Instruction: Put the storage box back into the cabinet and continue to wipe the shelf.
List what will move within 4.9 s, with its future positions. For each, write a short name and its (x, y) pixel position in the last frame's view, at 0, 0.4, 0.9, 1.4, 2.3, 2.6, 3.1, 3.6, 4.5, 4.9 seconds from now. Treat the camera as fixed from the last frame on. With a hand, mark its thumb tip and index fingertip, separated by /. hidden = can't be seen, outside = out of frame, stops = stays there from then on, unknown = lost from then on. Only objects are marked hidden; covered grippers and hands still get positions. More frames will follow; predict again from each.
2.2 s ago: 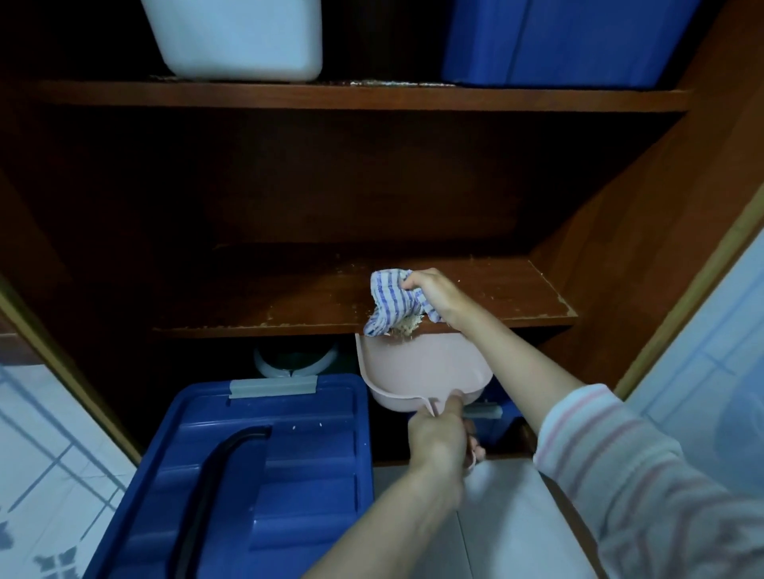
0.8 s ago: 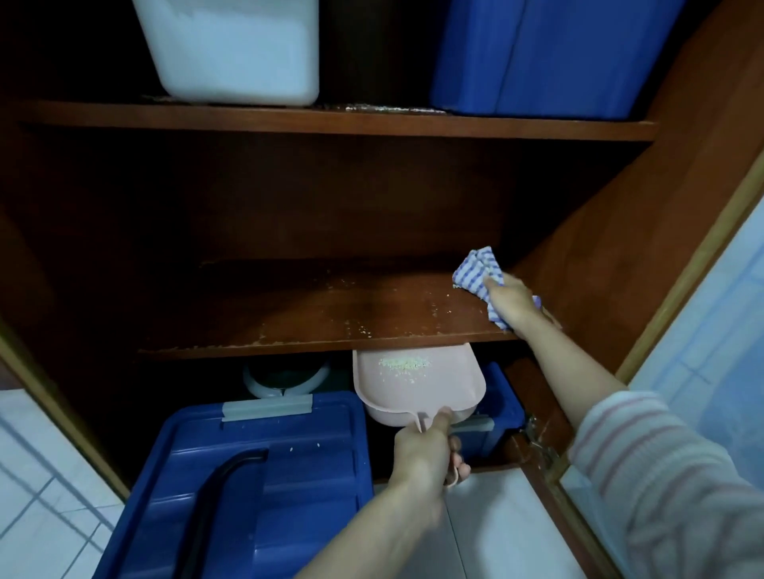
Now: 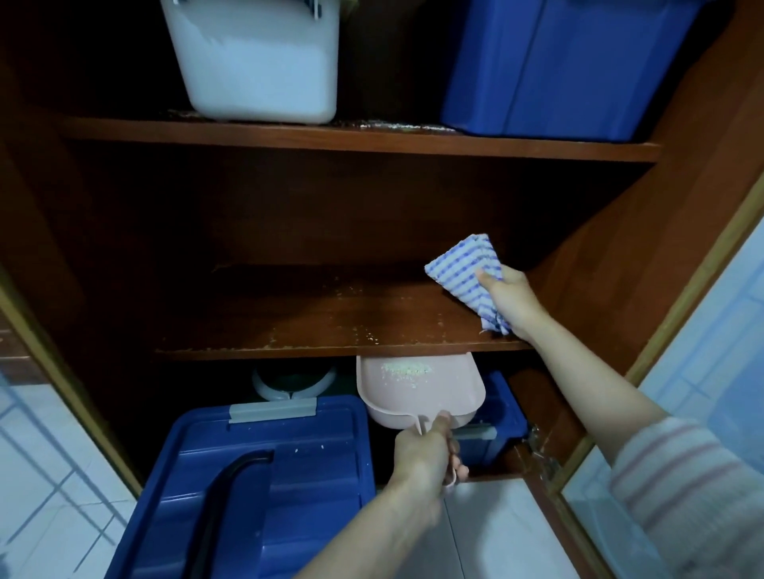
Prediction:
blue and white striped cloth: (469, 275) (357, 303) (457, 296) (485, 288) (469, 282) (348, 292) (414, 326) (527, 344) (496, 546) (480, 565)
pink dustpan: (420, 388) (405, 389) (416, 387) (414, 387) (410, 386) (400, 389) (418, 390) (438, 419) (395, 460) (392, 470)
left hand: (447, 411)/(452, 427) (441, 410)/(445, 426) (442, 409)/(449, 427) (440, 406)/(449, 420) (437, 405)/(447, 415) (438, 409)/(443, 423) (445, 408)/(449, 423) (463, 447)/(469, 467) (410, 500)/(418, 520) (404, 513)/(398, 545)
right hand: (478, 270)/(467, 273) (365, 296)/(361, 304) (464, 280)/(457, 289) (497, 286)/(490, 305) (475, 289)/(473, 299) (361, 301)/(359, 314) (438, 335)/(450, 323) (538, 339)/(528, 320) (507, 532)/(508, 531) outside/(473, 558)

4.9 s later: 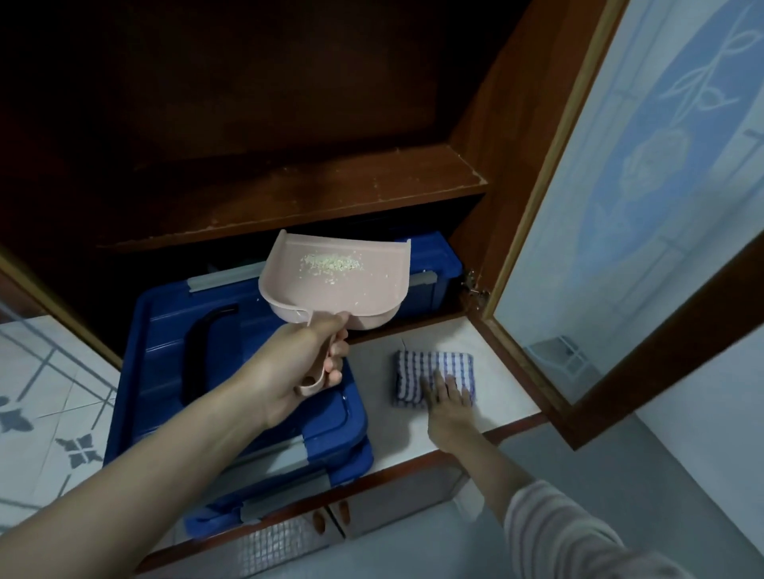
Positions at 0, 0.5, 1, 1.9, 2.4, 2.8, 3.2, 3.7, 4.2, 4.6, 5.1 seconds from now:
blue and white striped cloth: (433, 375) (474, 401) stops
pink dustpan: (335, 281) (374, 284) (525, 319) outside outside outside outside outside outside outside (645, 563)
left hand: (351, 310)/(349, 329) (385, 320)/(386, 342) (489, 343)/(513, 370) outside outside outside outside outside outside outside (591, 567)/(576, 508)
right hand: (437, 413)/(428, 372) (448, 306)/(444, 298) (600, 337)/(641, 285) outside outside outside outside outside outside outside outside/(717, 574)

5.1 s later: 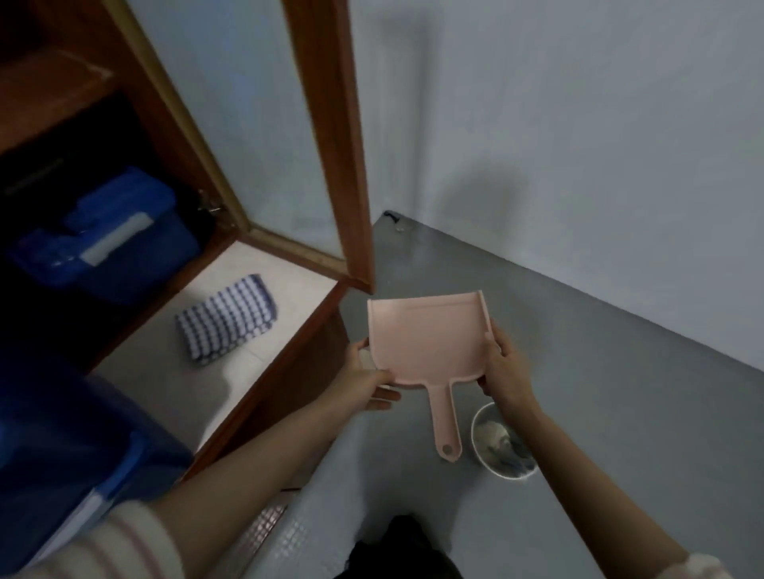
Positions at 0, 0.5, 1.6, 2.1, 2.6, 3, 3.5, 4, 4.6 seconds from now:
blue and white striped cloth: (226, 319) (226, 319) (226, 319) (226, 319) (213, 297) (225, 312) (232, 308) (222, 292) (222, 280)
pink dustpan: (431, 341) (296, 369) (219, 318) (216, 311) (218, 312) (233, 322) (243, 320) (234, 307) (158, 311)
left hand: (396, 373)/(377, 339) (278, 402)/(265, 398) (215, 363)/(214, 344) (226, 343)/(208, 316) (219, 328)/(187, 310) (206, 338)/(187, 344) (214, 342)/(189, 348) (205, 328)/(192, 333) (34, 181)/(16, 171)
right hand: (485, 331)/(472, 314) (334, 329)/(326, 340) (270, 306)/(267, 293) (259, 287)/(253, 279) (232, 285)/(228, 275) (247, 282)/(251, 284) (262, 291)/(272, 277) (261, 271)/(263, 273) (76, 160)/(69, 171)

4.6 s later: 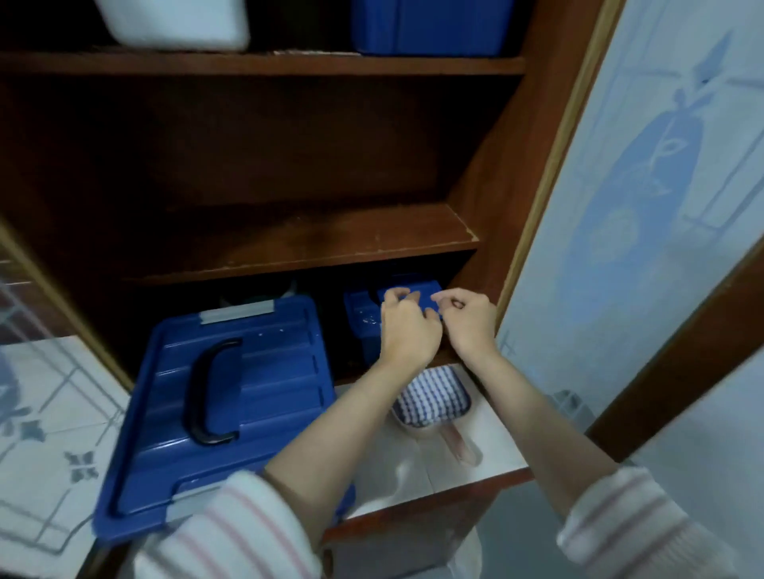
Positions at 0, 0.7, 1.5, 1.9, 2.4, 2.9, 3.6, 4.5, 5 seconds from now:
blue storage box with black handle: (227, 406) (261, 396) (263, 384) (340, 272) (383, 243) (380, 222) (400, 208) (412, 201) (412, 201)
blue storage box with black handle: (291, 511) (291, 511) (291, 511) (291, 511) (291, 511) (291, 511) (291, 511) (291, 511) (280, 444)
left hand: (424, 302)/(412, 286) (168, 381)/(161, 353) (136, 395)/(146, 416) (228, 253)/(239, 272) (301, 212)/(301, 226) (310, 188)/(308, 200) (345, 162)/(342, 154) (298, 264)/(289, 265) (197, 464)/(183, 429)
right hand: (443, 295)/(433, 296) (312, 348)/(320, 319) (325, 361)/(324, 362) (410, 243)/(409, 256) (456, 231)/(457, 226) (410, 240)/(435, 196) (440, 201)/(454, 170) (407, 265)/(412, 259) (327, 415)/(337, 395)

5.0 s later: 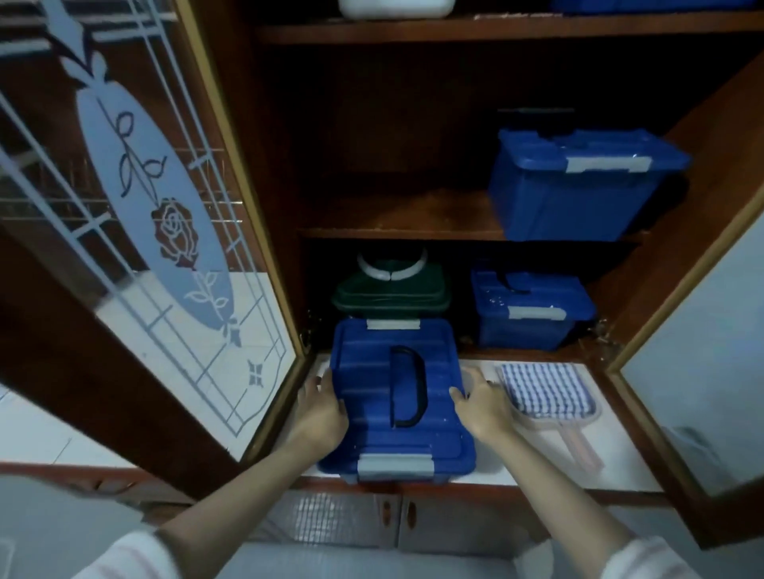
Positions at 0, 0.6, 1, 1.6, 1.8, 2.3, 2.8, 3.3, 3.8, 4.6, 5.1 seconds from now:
blue storage box with black handle: (395, 398) (394, 396) (409, 395) (403, 219) (411, 193) (408, 201) (400, 191) (395, 182) (397, 173) (410, 179) (410, 179)
blue storage box with black handle: (645, 6) (645, 6) (645, 6) (645, 6) (645, 6) (645, 6) (645, 6) (645, 6) (645, 6) (645, 6) outside
left hand: (340, 394)/(329, 362) (337, 385)/(338, 356) (332, 370)/(328, 335) (311, 183)/(302, 171) (330, 157)/(318, 147) (337, 158)/(325, 163) (342, 141)/(315, 139) (348, 217)/(364, 153) (363, 182)/(365, 114) outside outside
right hand: (453, 381)/(461, 365) (453, 381)/(457, 363) (482, 373)/(482, 350) (487, 186)/(499, 173) (494, 167)/(505, 162) (482, 160)/(496, 160) (449, 190)/(466, 155) (438, 168)/(453, 141) (442, 155)/(455, 127) outside outside

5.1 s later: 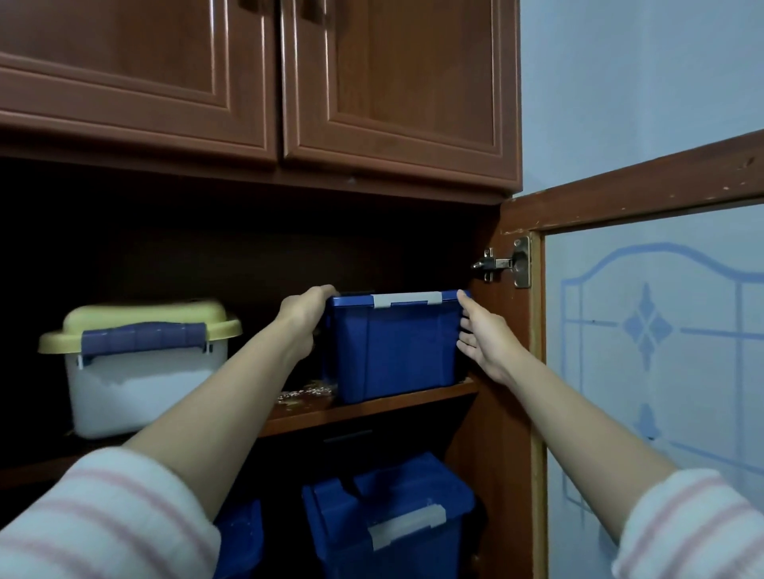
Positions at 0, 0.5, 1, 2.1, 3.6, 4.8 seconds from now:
blue storage box with black handle: (395, 344) (389, 334) (390, 451) outside outside hidden
white box with yellow lid: (143, 368) (143, 368) (143, 368) (143, 368) (143, 368) (135, 331)
left hand: (339, 292)/(339, 299) (311, 304)/(314, 308) (177, 505)/(223, 471) outside outside (36, 313)/(13, 270)
right hand: (455, 298)/(452, 307) (472, 267)/(459, 284) (457, 335)/(456, 351) outside outside (257, 283)/(249, 302)

